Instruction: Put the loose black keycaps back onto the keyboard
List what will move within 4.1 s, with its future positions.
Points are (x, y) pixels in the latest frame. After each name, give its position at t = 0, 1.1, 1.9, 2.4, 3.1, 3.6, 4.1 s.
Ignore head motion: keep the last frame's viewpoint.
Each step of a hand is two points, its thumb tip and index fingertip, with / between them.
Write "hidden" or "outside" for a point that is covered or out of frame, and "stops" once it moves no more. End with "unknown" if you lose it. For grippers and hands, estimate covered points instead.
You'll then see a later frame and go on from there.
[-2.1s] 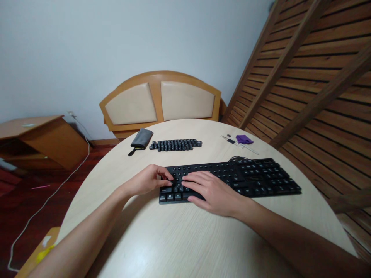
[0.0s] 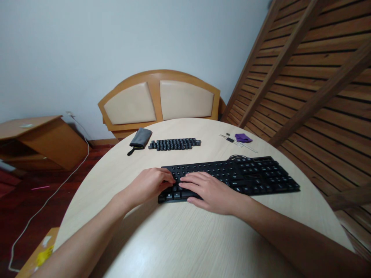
left hand: (169, 182)/(175, 186) (169, 183)/(170, 183) (169, 183)/(171, 184) (170, 183)/(170, 184) (166, 162)/(167, 163) (161, 159)/(157, 145) (160, 159)/(157, 148)
right hand: (188, 200)/(179, 187) (183, 202)/(173, 183) stops

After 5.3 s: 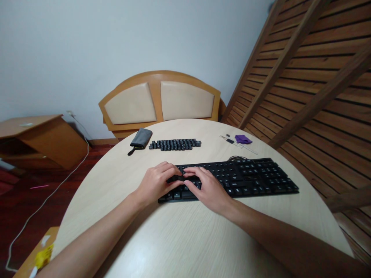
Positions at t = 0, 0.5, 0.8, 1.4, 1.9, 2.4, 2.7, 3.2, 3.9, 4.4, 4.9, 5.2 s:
left hand: (183, 182)/(181, 177) (186, 185)/(180, 178) (185, 184)/(180, 177) (185, 184)/(181, 177) (184, 184)/(181, 178) (185, 185)/(182, 178) (184, 184)/(182, 177) (184, 184)/(183, 177) (187, 187)/(182, 178) (188, 191)/(183, 180) (188, 191)/(185, 182) (184, 189)/(183, 178)
right hand: (186, 181)/(184, 172) (188, 180)/(183, 176) (188, 180)/(184, 177) (188, 182)/(188, 176) (188, 183)/(188, 178) (188, 184)/(187, 177) (187, 184)/(188, 179) (188, 184)/(188, 179) (188, 182)/(184, 181) (188, 181)/(184, 180) (187, 185)/(185, 183) (190, 184)/(186, 179)

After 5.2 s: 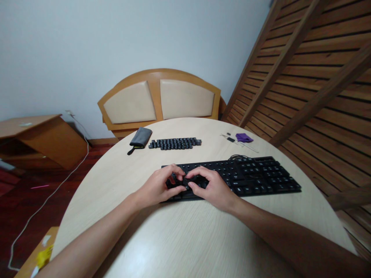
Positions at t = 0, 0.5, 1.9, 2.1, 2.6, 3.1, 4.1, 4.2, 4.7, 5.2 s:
left hand: (185, 188)/(183, 178) (172, 205)/(177, 165) (168, 208)/(178, 161) stops

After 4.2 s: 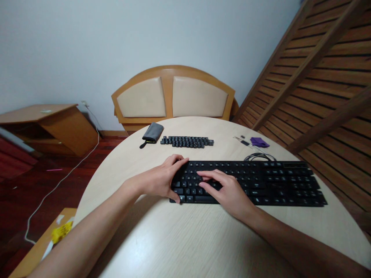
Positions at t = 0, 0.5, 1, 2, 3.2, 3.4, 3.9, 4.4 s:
black keycap: (200, 179) (200, 181) (200, 181) (199, 183) (201, 182) (199, 182) (193, 185) (192, 182)
right hand: (201, 183)/(197, 175) (200, 184)/(199, 178) (200, 185)/(199, 178) (199, 186)/(196, 179) (199, 188)/(196, 180) (202, 185)/(196, 179) (195, 188)/(191, 183) (194, 182)/(191, 179)

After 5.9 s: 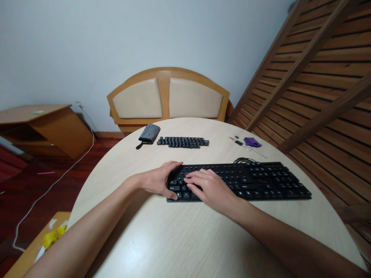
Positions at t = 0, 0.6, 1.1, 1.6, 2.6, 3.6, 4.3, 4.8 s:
black keycap: hidden (172, 146) (171, 145) (168, 151) (195, 181) (194, 183) stops
left hand: (175, 200)/(185, 163) (178, 173)/(179, 156) (169, 157)/(171, 142) (165, 155)/(169, 148) (192, 183)/(195, 182) (188, 182)/(193, 183) (188, 183)/(190, 184) (188, 184)/(190, 185)
right hand: (188, 186)/(184, 183) (189, 199)/(186, 184) (190, 200)/(185, 183) (192, 201)/(186, 183) (201, 202)/(195, 177) (201, 202)/(196, 180) (201, 202)/(192, 184) (201, 201)/(193, 185)

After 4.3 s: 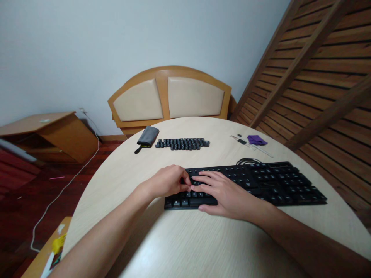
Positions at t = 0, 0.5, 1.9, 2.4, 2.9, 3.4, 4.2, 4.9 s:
black keycap: hidden (172, 149) (170, 153) (179, 156) (200, 181) (199, 180) (198, 185) (197, 189)
left hand: (186, 189)/(189, 189) (187, 190)/(189, 191) (168, 155)/(172, 151) (178, 157)/(179, 155) (199, 182)/(200, 172) (198, 182)/(203, 178) (197, 188)/(199, 188) (193, 189)/(195, 186)
right hand: (201, 209)/(191, 189) (201, 208)/(192, 190) (201, 209)/(191, 189) (200, 197)/(193, 181) (202, 186)/(196, 180) (202, 183)/(199, 179) (202, 184)/(200, 185) (202, 188)/(198, 186)

